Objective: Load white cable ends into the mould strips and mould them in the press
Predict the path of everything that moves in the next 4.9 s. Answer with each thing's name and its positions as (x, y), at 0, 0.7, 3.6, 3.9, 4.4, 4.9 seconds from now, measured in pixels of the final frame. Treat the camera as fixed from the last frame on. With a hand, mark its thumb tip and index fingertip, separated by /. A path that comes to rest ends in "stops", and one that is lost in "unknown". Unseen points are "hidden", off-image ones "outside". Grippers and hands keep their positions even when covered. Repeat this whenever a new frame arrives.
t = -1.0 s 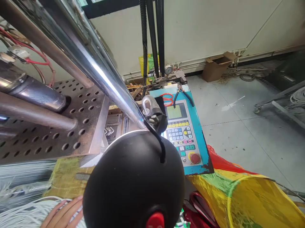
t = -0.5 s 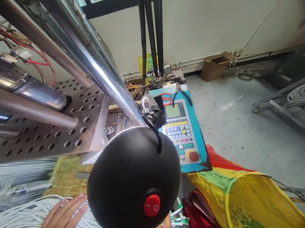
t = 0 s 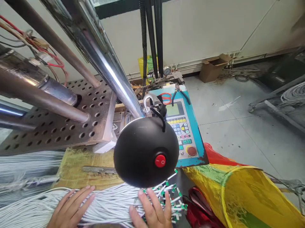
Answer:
left hand: (88, 216)/(96, 198) (90, 214)/(95, 196) (88, 218)/(90, 199) (88, 218)/(91, 198) (88, 215)/(89, 200) (89, 213)/(91, 197)
right hand: (133, 212)/(132, 210) outside/(128, 211) outside outside/(132, 217) (144, 213)/(145, 201) (144, 211)/(141, 200)

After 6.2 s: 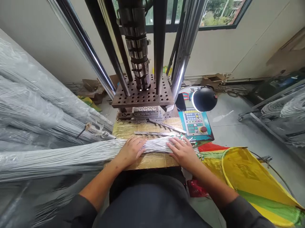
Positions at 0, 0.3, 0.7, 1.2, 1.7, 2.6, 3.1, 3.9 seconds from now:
metal mould strip: (153, 134) (153, 134) (153, 134) (149, 132) (146, 131) hidden hidden (146, 108)
left hand: (145, 149)/(148, 141) (147, 149)/(148, 142) (142, 145)/(142, 145) (142, 145)/(142, 145) (143, 148)/(142, 146) (142, 148)/(141, 146) (142, 147)/(141, 146) (137, 145)/(141, 145)
right hand: (170, 154)/(167, 145) (174, 150)/(170, 144) (165, 135)/(161, 132) (158, 135)/(155, 131) (155, 130)/(152, 129) (149, 109)/(144, 105) unknown

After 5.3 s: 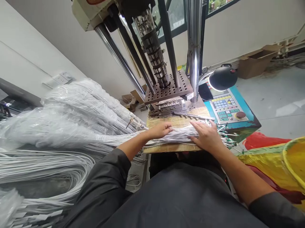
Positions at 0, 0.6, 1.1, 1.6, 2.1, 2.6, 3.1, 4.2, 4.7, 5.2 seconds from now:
small bunch of white cables: (175, 130) (169, 124) (154, 111) (165, 120) (171, 130) (168, 127) (171, 160) (180, 182) (185, 183) (195, 171)
left hand: (170, 124)/(168, 127) (160, 119)/(157, 122) (150, 119)/(149, 122) (153, 130)/(152, 133) (161, 142)/(158, 144) (157, 143)/(155, 144) (162, 153)/(160, 152) (169, 171)/(167, 171) (176, 180)/(174, 179) (187, 169)/(184, 169)
right hand: (190, 136)/(190, 124) (200, 137)/(201, 126) (177, 150)/(174, 142) (207, 111)/(184, 104) (197, 111)/(188, 111) (187, 107)/(184, 114) (175, 131)/(174, 139) (195, 161)/(191, 173) (194, 156)/(187, 168) (213, 162)/(206, 164)

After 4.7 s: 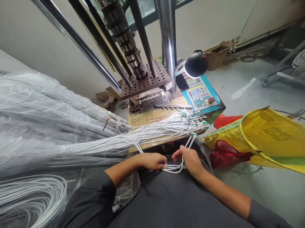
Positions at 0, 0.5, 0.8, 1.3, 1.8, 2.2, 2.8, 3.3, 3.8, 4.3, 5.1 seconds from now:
metal mould strip: (173, 107) (173, 107) (173, 107) (173, 107) (173, 107) (173, 107) (173, 107) (171, 104) (166, 109) (160, 114) (159, 119)
small bunch of white cables: (173, 168) (181, 155) (184, 145) (163, 148) (158, 146) (155, 145) (152, 151) (147, 147) (127, 146) (149, 142) (154, 142)
left hand: (165, 168)/(163, 168) (174, 155)/(171, 156) (173, 143)/(172, 145) (172, 126)/(171, 129) (162, 122)/(163, 123) (162, 126)/(165, 131) (158, 130)/(160, 138) (148, 122)/(150, 125) (124, 121)/(126, 124) (161, 129)/(159, 131) (164, 128)/(159, 130)
right hand: (179, 142)/(174, 155) (196, 143)/(190, 146) (213, 140)/(205, 146) (166, 135)/(171, 143) (160, 136)/(163, 138) (165, 115)/(165, 102) (155, 128)/(149, 127) (178, 105)/(176, 102) unknown

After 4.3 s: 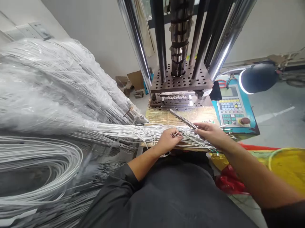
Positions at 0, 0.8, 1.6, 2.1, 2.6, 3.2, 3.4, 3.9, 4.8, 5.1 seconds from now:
metal mould strip: (184, 120) (180, 124) (178, 125) (178, 128) (178, 128) (180, 128) stops
small bunch of white cables: (167, 146) (172, 147) (170, 148) (169, 149) (169, 149) (168, 150) (169, 150) (166, 151) stops
left hand: (185, 137)/(181, 138) (187, 137)/(180, 137) (185, 139)/(180, 142) (185, 140)/(179, 143) (184, 141)/(181, 144) (183, 139)/(177, 142) (183, 138)/(177, 142) (179, 134)/(174, 139) (180, 136)/(180, 138) (180, 136)/(181, 139)
right hand: (193, 130)/(188, 125) (191, 135)/(187, 128) (189, 136)/(185, 129) (189, 138)/(184, 131) (188, 138)/(184, 130) (188, 140)/(184, 131) (187, 141)/(185, 131) (189, 140)/(187, 130) stops

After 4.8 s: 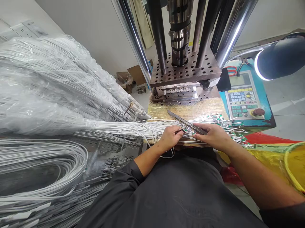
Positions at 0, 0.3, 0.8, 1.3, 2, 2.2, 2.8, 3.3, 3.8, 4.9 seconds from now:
metal mould strip: (186, 123) (186, 124) (187, 124) (187, 124) (188, 124) (189, 124) (192, 123) (192, 123) (193, 123) (195, 123)
left hand: (184, 132)/(184, 134) (184, 132)/(184, 135) (185, 133)/(184, 136) (185, 134)/(182, 138) (185, 133)/(184, 137) (186, 130)/(183, 133) (181, 122)/(179, 130) (186, 128)/(181, 133) (186, 128)/(182, 133) (176, 116)/(180, 120)
right hand: (194, 135)/(191, 125) (194, 136)/(190, 126) (195, 136)/(191, 127) (195, 136)/(191, 127) (196, 136)/(191, 127) (197, 136)/(193, 126) (199, 135)/(197, 125) (200, 136)/(197, 125) (201, 136)/(197, 125) (203, 136)/(200, 126)

